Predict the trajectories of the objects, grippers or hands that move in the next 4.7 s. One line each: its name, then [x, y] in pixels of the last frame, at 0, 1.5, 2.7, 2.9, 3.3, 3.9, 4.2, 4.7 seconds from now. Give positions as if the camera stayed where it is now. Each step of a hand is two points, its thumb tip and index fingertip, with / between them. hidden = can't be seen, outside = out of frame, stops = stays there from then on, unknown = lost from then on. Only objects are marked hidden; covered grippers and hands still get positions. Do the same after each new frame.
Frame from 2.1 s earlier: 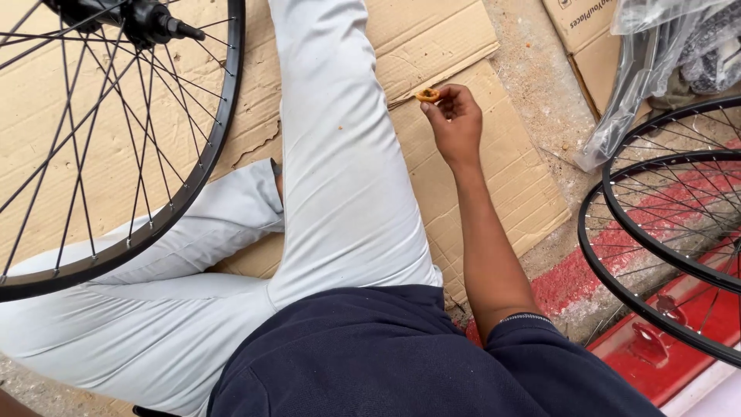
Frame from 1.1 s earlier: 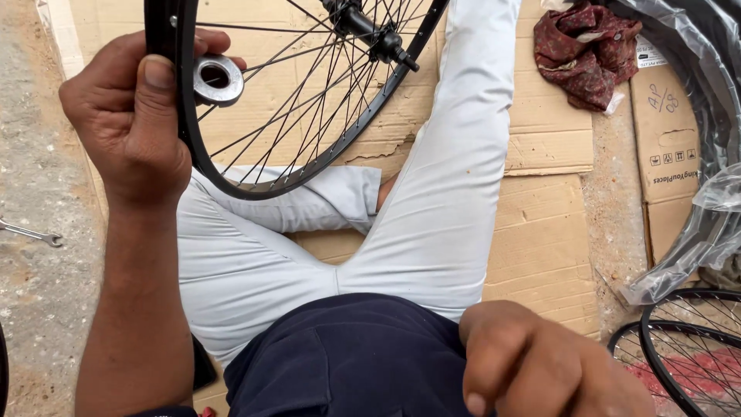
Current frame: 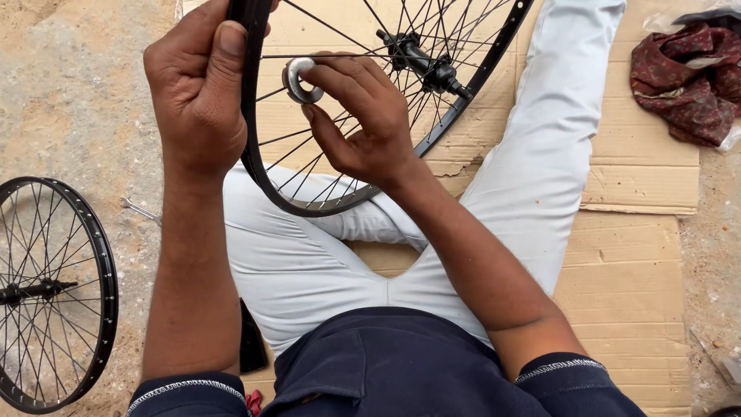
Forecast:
black spoked bicycle wheel: [415, 63] [433, 84] [439, 81] [435, 91] [434, 91] [429, 93] [430, 51] [423, 70]
round silver spoke wrench: [302, 80] [272, 117] [281, 108] [277, 114] [284, 113] [304, 90] [350, 88] [317, 98]
left hand: [237, 31]/[259, 6] [251, 50]/[271, 16] [260, 52]/[284, 22] [257, 57]/[279, 21] [266, 61]/[287, 25] [278, 43]/[294, 1] [288, 124]/[263, 70] [281, 111]/[275, 68]
right hand: [309, 112]/[307, 78] [281, 126]/[268, 98] [273, 113]/[266, 82] [280, 121]/[266, 86] [280, 139]/[276, 86] [296, 123]/[304, 101] [347, 104]/[361, 72] [298, 88]/[304, 49]

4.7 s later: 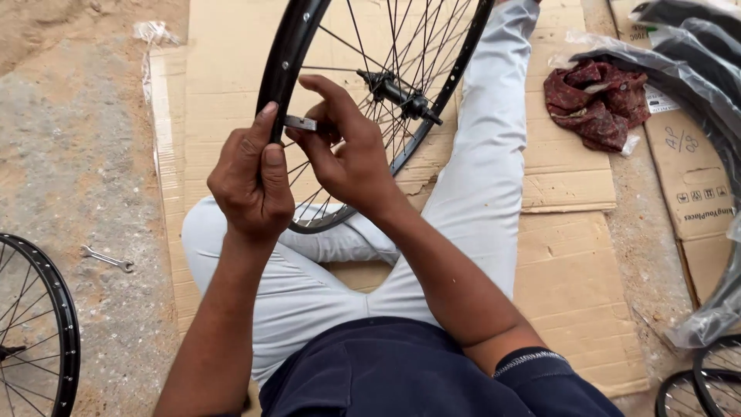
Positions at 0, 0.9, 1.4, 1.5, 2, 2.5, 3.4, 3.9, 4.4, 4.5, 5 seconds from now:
black spoked bicycle wheel: [394, 93] [400, 102] [406, 97] [402, 98] [406, 100] [409, 105] [414, 109] [410, 105] [419, 113] [420, 114] [408, 119]
round silver spoke wrench: [301, 123] [292, 130] [290, 126] [291, 122] [296, 130] [307, 127] [318, 134] [313, 126] [307, 141] [304, 138] [301, 142]
left hand: [270, 136]/[264, 98] [260, 148]/[259, 111] [264, 147]/[264, 110] [262, 146]/[262, 110] [269, 147]/[270, 113] [270, 143]/[269, 106] [304, 156]/[282, 105] [285, 153]/[272, 130] [277, 143]/[280, 133] stops
right hand: [284, 114]/[285, 81] [284, 135]/[292, 103] [284, 135]/[295, 102] [286, 145]/[299, 103] [284, 136]/[291, 98] [293, 129]/[301, 98] [306, 140]/[325, 97] [316, 139]/[312, 103] [291, 137]/[286, 107] [285, 143]/[283, 117] [301, 156]/[300, 120]

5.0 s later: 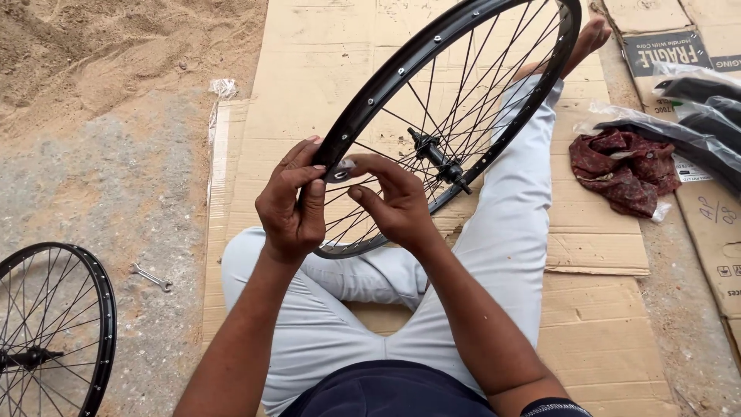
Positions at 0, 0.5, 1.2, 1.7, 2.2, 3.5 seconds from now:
black spoked bicycle wheel: [437, 155] [438, 146] [443, 151] [440, 154] [450, 154] [430, 136]
left hand: [321, 173]/[323, 167] [327, 169]/[327, 163] [328, 172]/[327, 165] [322, 174]/[320, 170] [314, 189]/[313, 179] [349, 195]/[351, 151]
right hand: [339, 183]/[341, 153] [332, 169]/[330, 150] [334, 173]/[332, 149] [339, 185]/[341, 154] [328, 199]/[340, 149] [366, 165]/[364, 154]

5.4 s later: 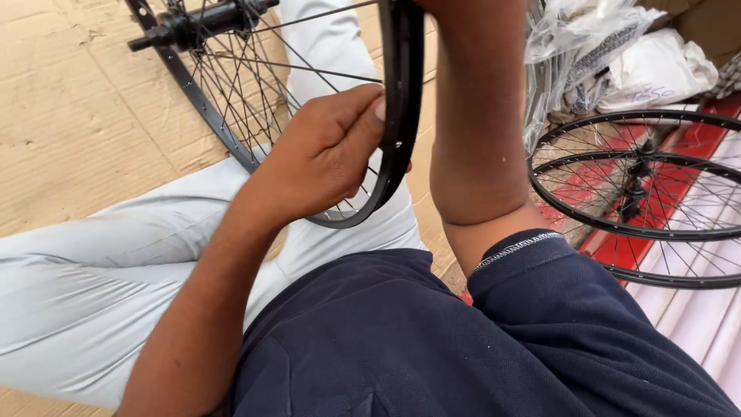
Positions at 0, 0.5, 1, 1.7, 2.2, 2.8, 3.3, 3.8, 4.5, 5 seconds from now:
black spoked bicycle wheel: [220, 23] [234, 33] [157, 36] hidden hidden [197, 20] [228, 23] [232, 29] [235, 49] [223, 51]
round silver spoke wrench: hidden hidden hidden hidden [114, 188] [229, 115] [212, 80] [148, 87] [85, 124] [117, 117]
left hand: [394, 114]/[398, 141] [377, 118]/[390, 140] [280, 64]/[252, 19] [112, 174]/[90, 153] [141, 186]/[115, 165] [49, 82]/outside [85, 128]/[51, 89] [82, 162]/[61, 115] [43, 168]/[27, 120] [92, 140]/[71, 95]

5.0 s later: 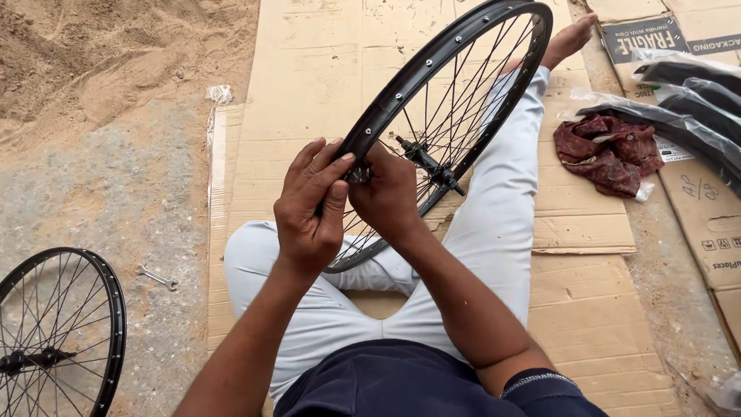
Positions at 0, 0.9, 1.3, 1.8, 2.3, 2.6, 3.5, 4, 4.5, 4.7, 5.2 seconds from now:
black spoked bicycle wheel: [425, 160] [437, 157] [433, 160] [439, 168] [449, 169] [437, 160] [432, 172] [439, 176] [441, 169] [437, 168] [444, 163]
round silver spoke wrench: [359, 174] [340, 164] [337, 171] [353, 176] [384, 156] [387, 176] [368, 169] [355, 166] [346, 168] [343, 167] [338, 167]
left hand: [340, 181]/[346, 159] [315, 176]/[322, 153] [316, 176]/[324, 153] [327, 184]/[333, 163] [368, 196]/[366, 150] [347, 193]/[333, 163] [343, 181]/[346, 162] [339, 180]/[343, 162] [328, 179]/[335, 161] [323, 179]/[328, 160] [323, 181]/[328, 160]
right hand: [346, 173]/[345, 151] [334, 169]/[347, 142] [324, 172]/[336, 146] [346, 186]/[356, 160] [365, 177]/[386, 154] [371, 183]/[396, 154] [349, 175]/[355, 143] [335, 183]/[342, 156] [335, 181]/[340, 146] [335, 192]/[342, 150] [330, 169]/[328, 142]

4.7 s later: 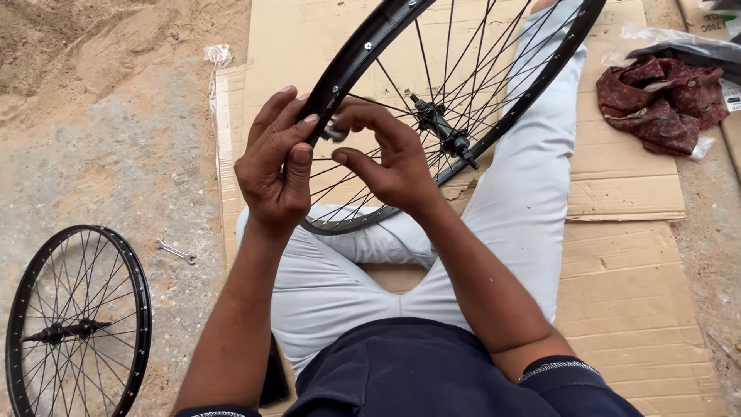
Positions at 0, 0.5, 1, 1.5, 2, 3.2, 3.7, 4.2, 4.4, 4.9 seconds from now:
round silver spoke wrench: [335, 130] [332, 130] [334, 133] [351, 134] [377, 110] [333, 164] [343, 163] [336, 171] [342, 164] [338, 173]
left hand: [311, 144]/[317, 123] [311, 146]/[317, 122] [309, 144]/[315, 122] [308, 149]/[316, 113] [324, 144]/[324, 103] [317, 138]/[318, 108] stops
right hand: [328, 158]/[332, 110] [323, 132]/[319, 102] [325, 163]/[333, 105] [342, 141]/[349, 122] [378, 115]/[381, 100] [333, 168]/[331, 139] [329, 167]/[332, 129] [329, 172]/[329, 138] [340, 179]/[349, 150] [331, 179]/[333, 148]

